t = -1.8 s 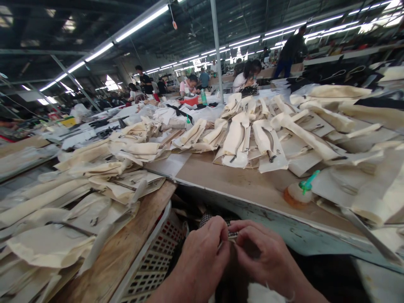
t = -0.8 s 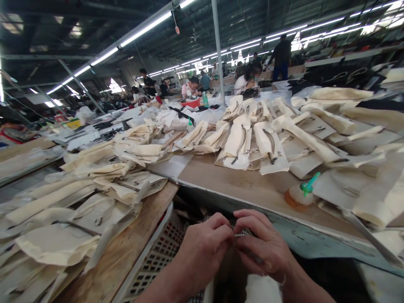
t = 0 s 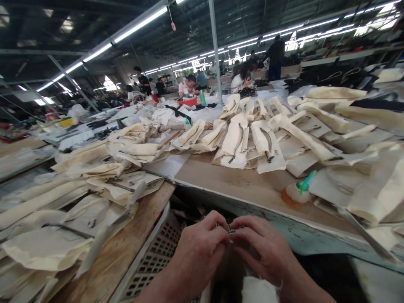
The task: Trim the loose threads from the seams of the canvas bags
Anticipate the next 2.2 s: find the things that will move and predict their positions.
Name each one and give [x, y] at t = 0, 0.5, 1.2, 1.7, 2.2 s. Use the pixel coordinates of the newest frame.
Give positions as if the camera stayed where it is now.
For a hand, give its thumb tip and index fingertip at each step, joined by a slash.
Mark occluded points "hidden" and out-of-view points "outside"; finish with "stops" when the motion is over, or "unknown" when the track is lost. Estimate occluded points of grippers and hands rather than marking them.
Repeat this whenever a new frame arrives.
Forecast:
left hand: [221, 241]/[228, 251] [221, 246]/[228, 255] stops
right hand: [242, 242]/[233, 241] [238, 240]/[230, 243] [241, 247]/[239, 253] [235, 243]/[231, 246] [236, 241]/[233, 247]

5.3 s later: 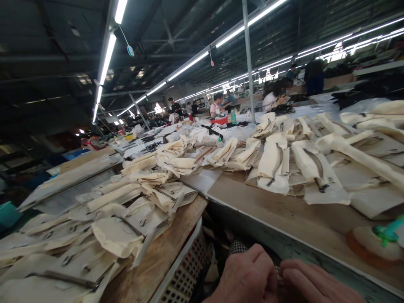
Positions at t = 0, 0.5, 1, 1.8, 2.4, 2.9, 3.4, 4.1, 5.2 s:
cream canvas bag: [280, 286] [279, 288] [282, 300] outside outside outside outside stops
left hand: [263, 285]/[268, 288] [263, 285]/[267, 288] [265, 285]/[269, 287] [273, 277]/[282, 290] [276, 283]/[285, 297] [274, 283]/[282, 299] [273, 285]/outside [268, 284]/outside [273, 283]/[284, 299]

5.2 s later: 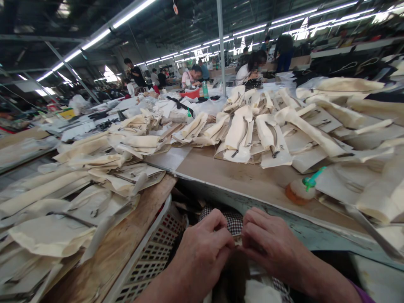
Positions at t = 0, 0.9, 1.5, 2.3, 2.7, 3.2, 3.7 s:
cream canvas bag: [239, 276] [238, 274] [231, 267] [231, 265] [228, 261] [227, 259] [222, 266]
left hand: [226, 242]/[233, 253] [225, 242]/[233, 250] [226, 236]/[226, 239] [227, 236]/[228, 245] [224, 235]/[223, 239] [222, 232]/[224, 239] [220, 240]/[220, 242]
right hand: [240, 240]/[249, 249] [245, 239]/[245, 247] [242, 237]/[240, 246] [234, 234]/[244, 234] [235, 234]/[229, 236] [228, 232]/[225, 236] [226, 238]/[214, 232]

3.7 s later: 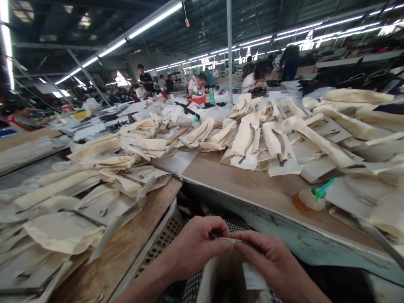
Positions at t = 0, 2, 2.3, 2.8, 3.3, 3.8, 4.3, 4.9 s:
cream canvas bag: [232, 273] [239, 279] [239, 281] [235, 278] [239, 279] [236, 278] [237, 280] [233, 276]
left hand: [230, 246]/[230, 248] [233, 245]/[237, 256] [233, 249]/[234, 259] [231, 245]/[231, 255] [234, 247]/[237, 256] [239, 251]/[234, 256] [236, 250]/[234, 253] [229, 247]/[235, 252]
right hand: [236, 244]/[224, 237] [257, 259]/[257, 261] [243, 249]/[238, 250] [241, 248]/[237, 249] [245, 251]/[242, 255] [241, 249]/[238, 252] [240, 252]/[236, 257] [236, 243]/[233, 243]

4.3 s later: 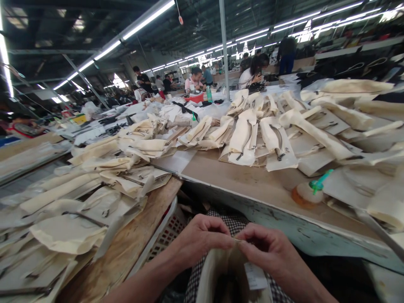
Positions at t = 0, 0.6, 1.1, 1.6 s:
cream canvas bag: [234, 273] [230, 269] [231, 267] [228, 262]
left hand: [232, 245]/[231, 247] [226, 241]/[232, 246] [223, 241]/[226, 245] [226, 229]/[227, 234]
right hand: [237, 246]/[233, 251] [232, 237]/[230, 238] [231, 236]/[229, 239] [232, 227]/[228, 229]

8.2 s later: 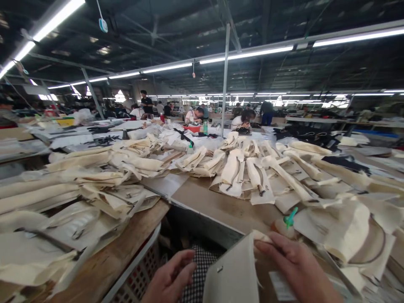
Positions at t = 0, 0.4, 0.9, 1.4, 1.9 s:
cream canvas bag: [245, 271] [202, 300] [205, 287] [204, 288] [208, 289]
right hand: [257, 245]/[266, 265] [208, 271]/[208, 282] [219, 263]/[214, 265] [218, 263]/[208, 270] [221, 261]/[214, 268]

